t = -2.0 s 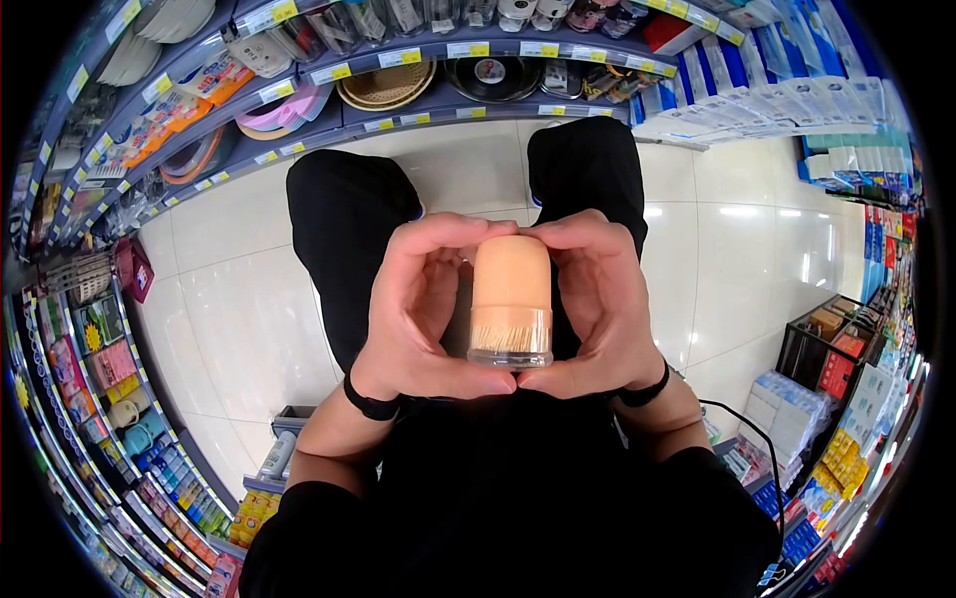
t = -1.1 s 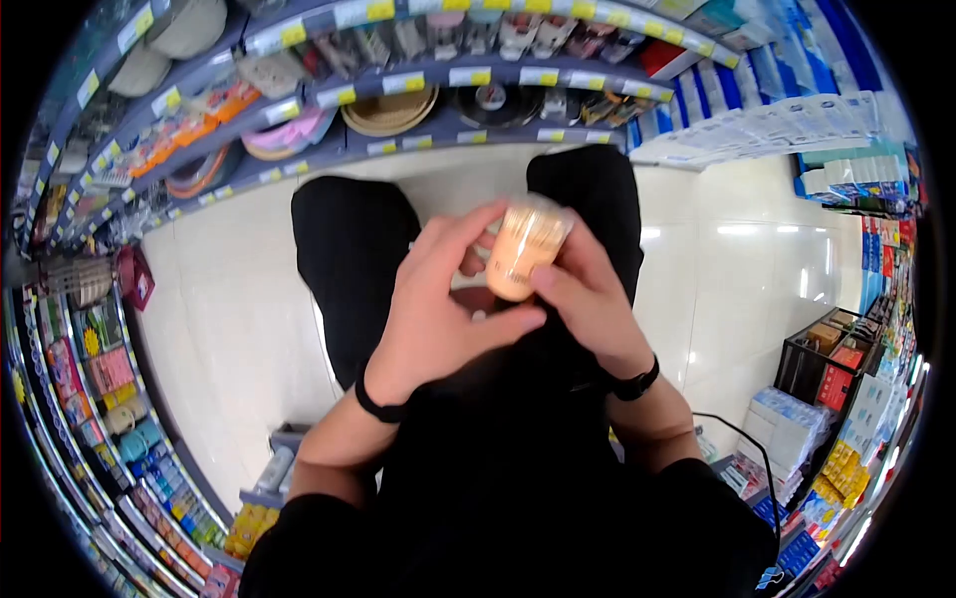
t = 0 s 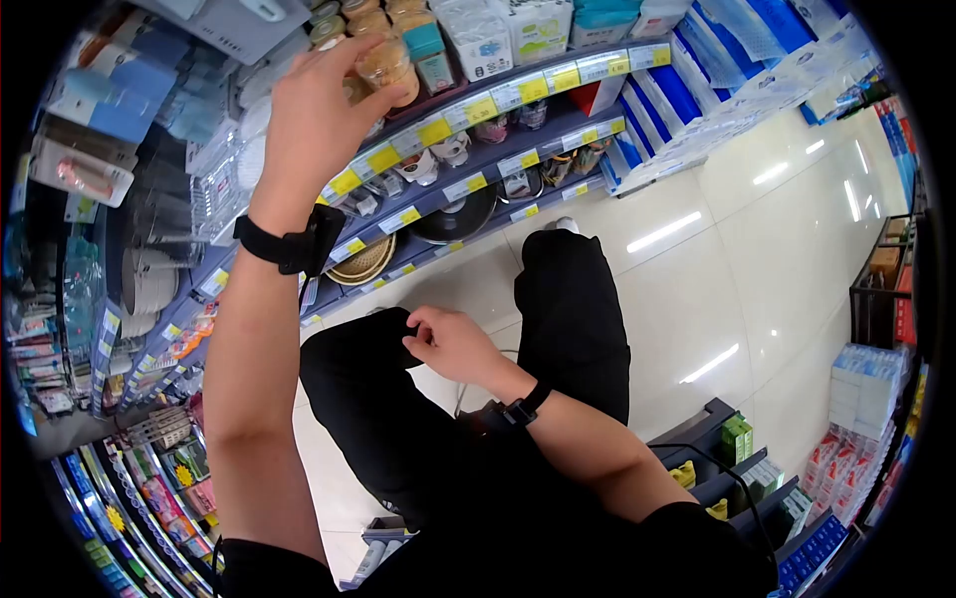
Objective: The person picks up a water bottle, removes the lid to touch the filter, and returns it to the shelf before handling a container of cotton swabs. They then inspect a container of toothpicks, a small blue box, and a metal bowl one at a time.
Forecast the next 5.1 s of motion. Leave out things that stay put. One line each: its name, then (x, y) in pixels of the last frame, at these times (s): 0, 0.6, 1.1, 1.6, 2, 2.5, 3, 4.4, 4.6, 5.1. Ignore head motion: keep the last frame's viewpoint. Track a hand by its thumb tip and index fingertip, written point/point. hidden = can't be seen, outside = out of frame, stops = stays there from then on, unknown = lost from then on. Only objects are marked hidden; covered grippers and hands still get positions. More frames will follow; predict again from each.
clear toothpick box with teal lid: (429, 57) (429, 57) (439, 160) (428, 469) (412, 506) (404, 515) (400, 524) (427, 538) (418, 503) (407, 497)
left hand: (395, 87)/(378, 35) (418, 73)/(401, 23) (430, 198)/(403, 130) (429, 491)/(403, 456) (415, 524)/(392, 504) (408, 531)/(387, 514) (406, 538)/(383, 524) (389, 507)/(336, 484) (376, 494)/(330, 470) (374, 491)/(336, 470)
right hand: (409, 339)/(414, 325) (403, 347)/(410, 334) (423, 321)/(427, 312) (426, 498)/(408, 467) (419, 532)/(398, 514) (416, 544)/(392, 523) (408, 548)/(380, 532) (406, 577)/(385, 511) (403, 563)/(393, 490) (401, 543)/(375, 494)

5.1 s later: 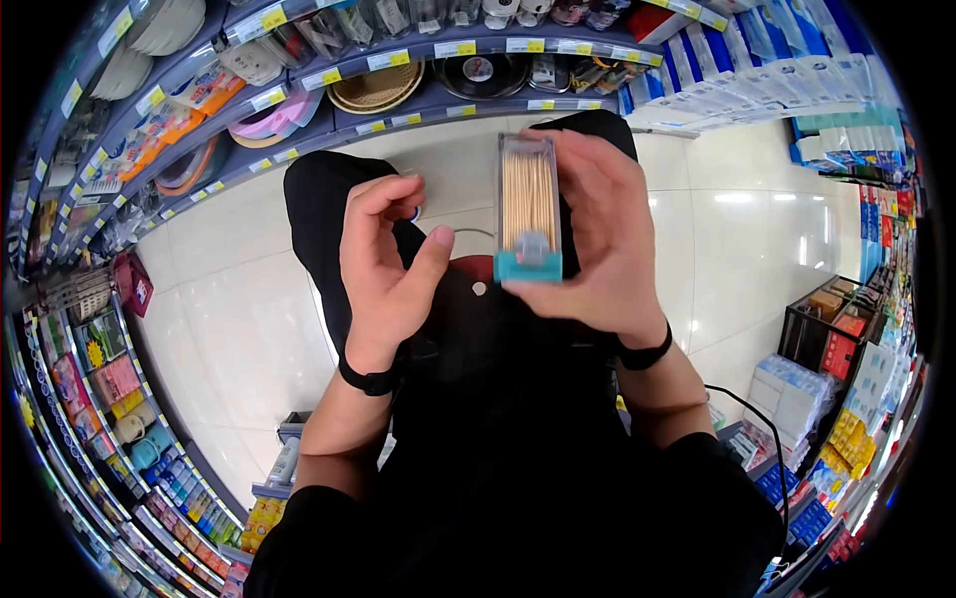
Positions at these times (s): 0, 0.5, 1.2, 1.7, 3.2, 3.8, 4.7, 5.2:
clear toothpick box with teal lid: (529, 209) (514, 209) (470, 242) (475, 230) (590, 46) (596, 4) outside outside
left hand: (443, 231)/(413, 176) (460, 248)/(434, 180) (480, 268)/(475, 201) (491, 253)/(482, 180) (422, 234)/(395, 186) (366, 200)/(360, 183) (331, 172)/(334, 163) unknown
right hand: (503, 288)/(560, 135) (501, 268)/(530, 146) (487, 290)/(482, 214) (491, 266)/(487, 205) (588, 59)/(608, 1) (594, 9)/outside outside outside

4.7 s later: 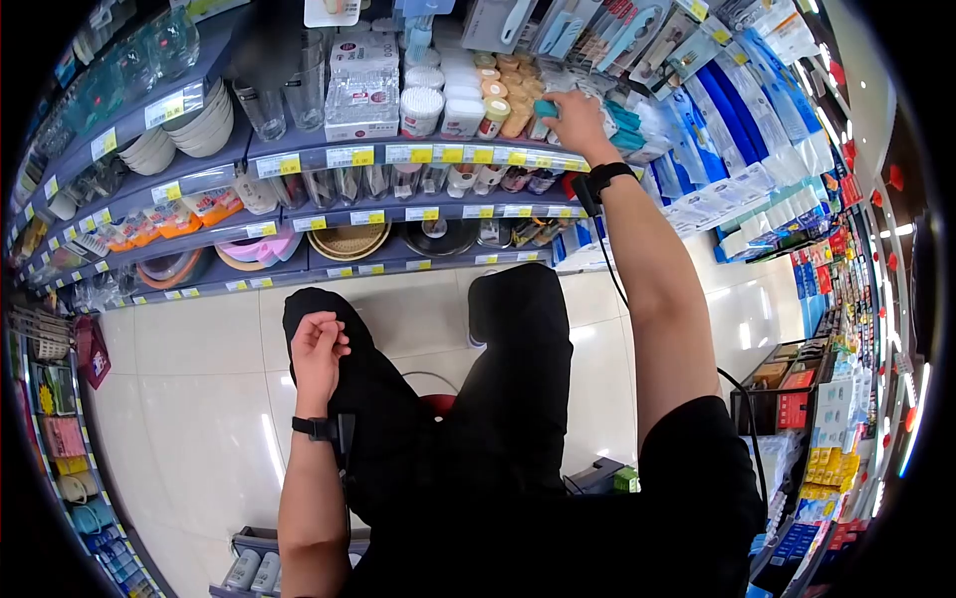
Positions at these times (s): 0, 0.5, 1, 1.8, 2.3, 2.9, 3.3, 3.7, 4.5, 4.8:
right hand: (545, 118)/(544, 96) (585, 100)/(581, 82) (580, 142)/(577, 117) (573, 148)/(576, 119) (568, 157)/(574, 120) (546, 164)/(548, 138) (508, 277)/(514, 263) (516, 267)/(518, 262) (510, 266)/(513, 260) (424, 280)/(428, 268)

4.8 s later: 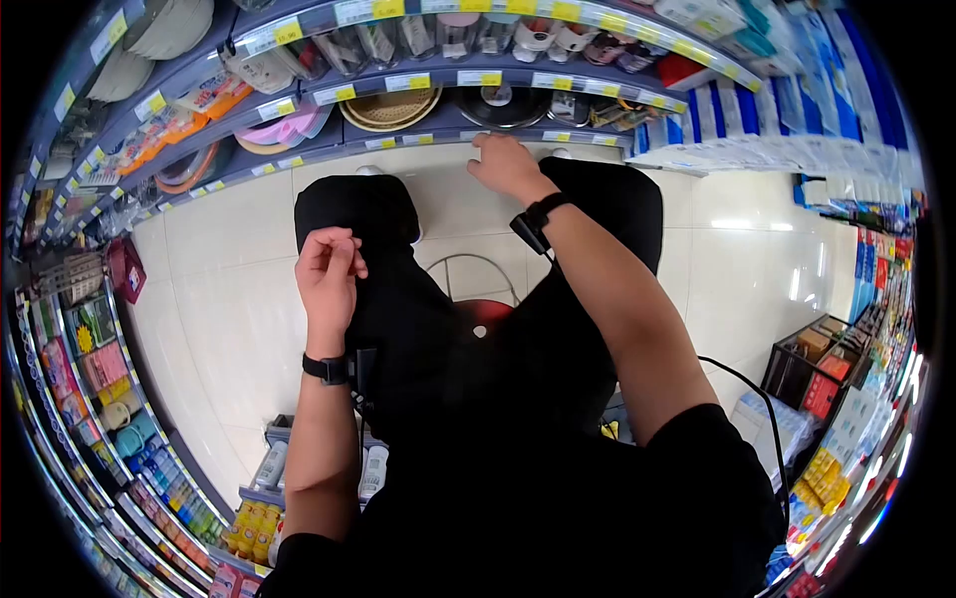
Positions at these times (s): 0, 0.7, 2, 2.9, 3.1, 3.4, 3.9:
stainless steel bowl: (502, 105) (501, 111) (453, 171) (430, 270) (434, 271) (439, 273) (444, 273)
left hand: (345, 235)/(348, 227) (343, 207)/(344, 199) (342, 249)/(334, 224) (304, 314)/(359, 255) (297, 317)/(354, 257) (298, 327)/(359, 257) (297, 331)/(354, 255)
right hand: (477, 161)/(483, 145) (489, 125)/(490, 123) (522, 192)/(515, 187) (471, 359)/(499, 293) (488, 364)/(523, 303) (484, 364)/(526, 288) (507, 342)/(572, 273)

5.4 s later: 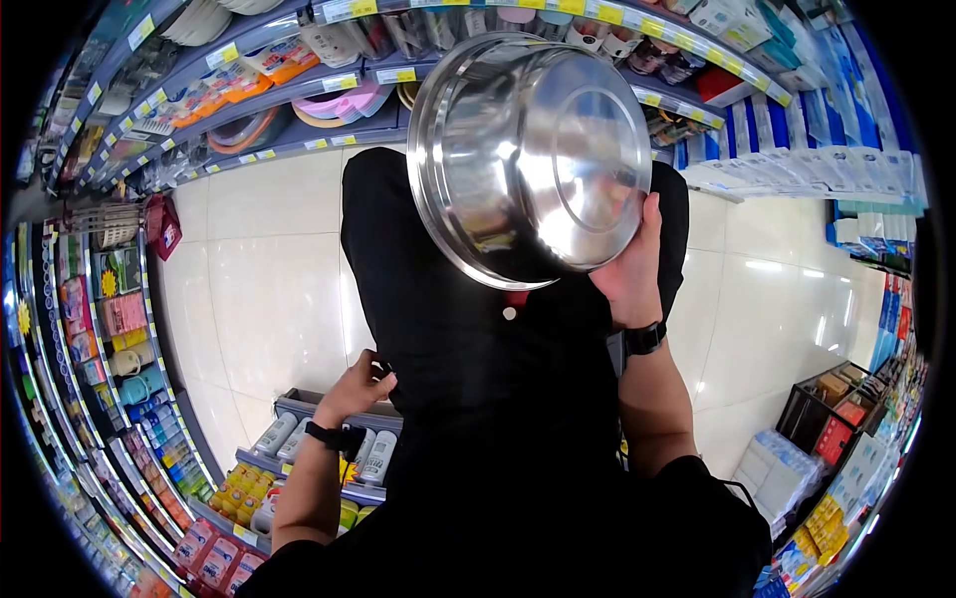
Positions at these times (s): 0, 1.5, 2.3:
stainless steel bowl: (529, 160) (498, 175) (463, 216)
left hand: (400, 373)/(383, 361) (400, 373)/(373, 355) (356, 248)/(400, 213)
right hand: (656, 187)/(606, 167) (627, 184)/(585, 165) (566, 240)/(609, 193)

